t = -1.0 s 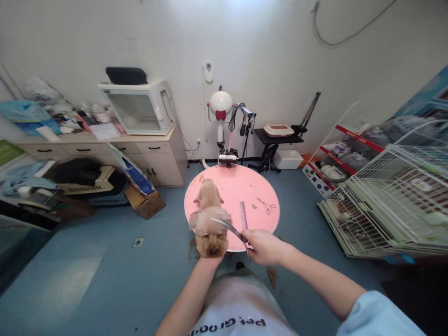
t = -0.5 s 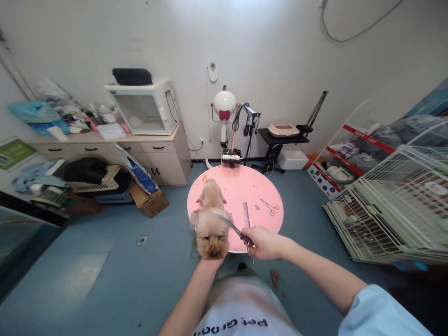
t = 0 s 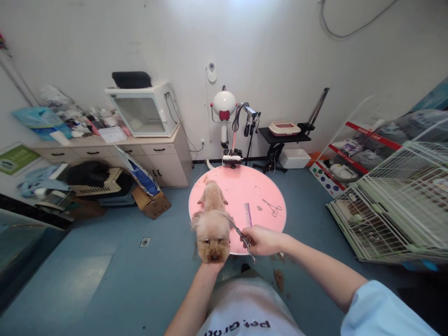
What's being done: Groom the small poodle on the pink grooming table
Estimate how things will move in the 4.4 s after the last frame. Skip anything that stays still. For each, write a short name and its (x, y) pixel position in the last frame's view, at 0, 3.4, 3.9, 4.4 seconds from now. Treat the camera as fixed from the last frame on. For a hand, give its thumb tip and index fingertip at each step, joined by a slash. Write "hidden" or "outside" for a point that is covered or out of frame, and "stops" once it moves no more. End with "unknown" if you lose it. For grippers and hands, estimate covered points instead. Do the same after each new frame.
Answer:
silver grooming scissors: (241, 234) (223, 306) (247, 234) (232, 246)
purple grooming comb: (248, 216) (203, 253) (244, 233) hidden
small apricot poodle: (212, 224) (210, 214) stops
left hand: (208, 235)/(210, 227) (211, 226)/(218, 224) (213, 221)/(218, 219) (212, 226)/(216, 218)
right hand: (252, 251)/(246, 246) (216, 298)/(212, 291) (244, 235)/(245, 248) (233, 256)/(227, 251)

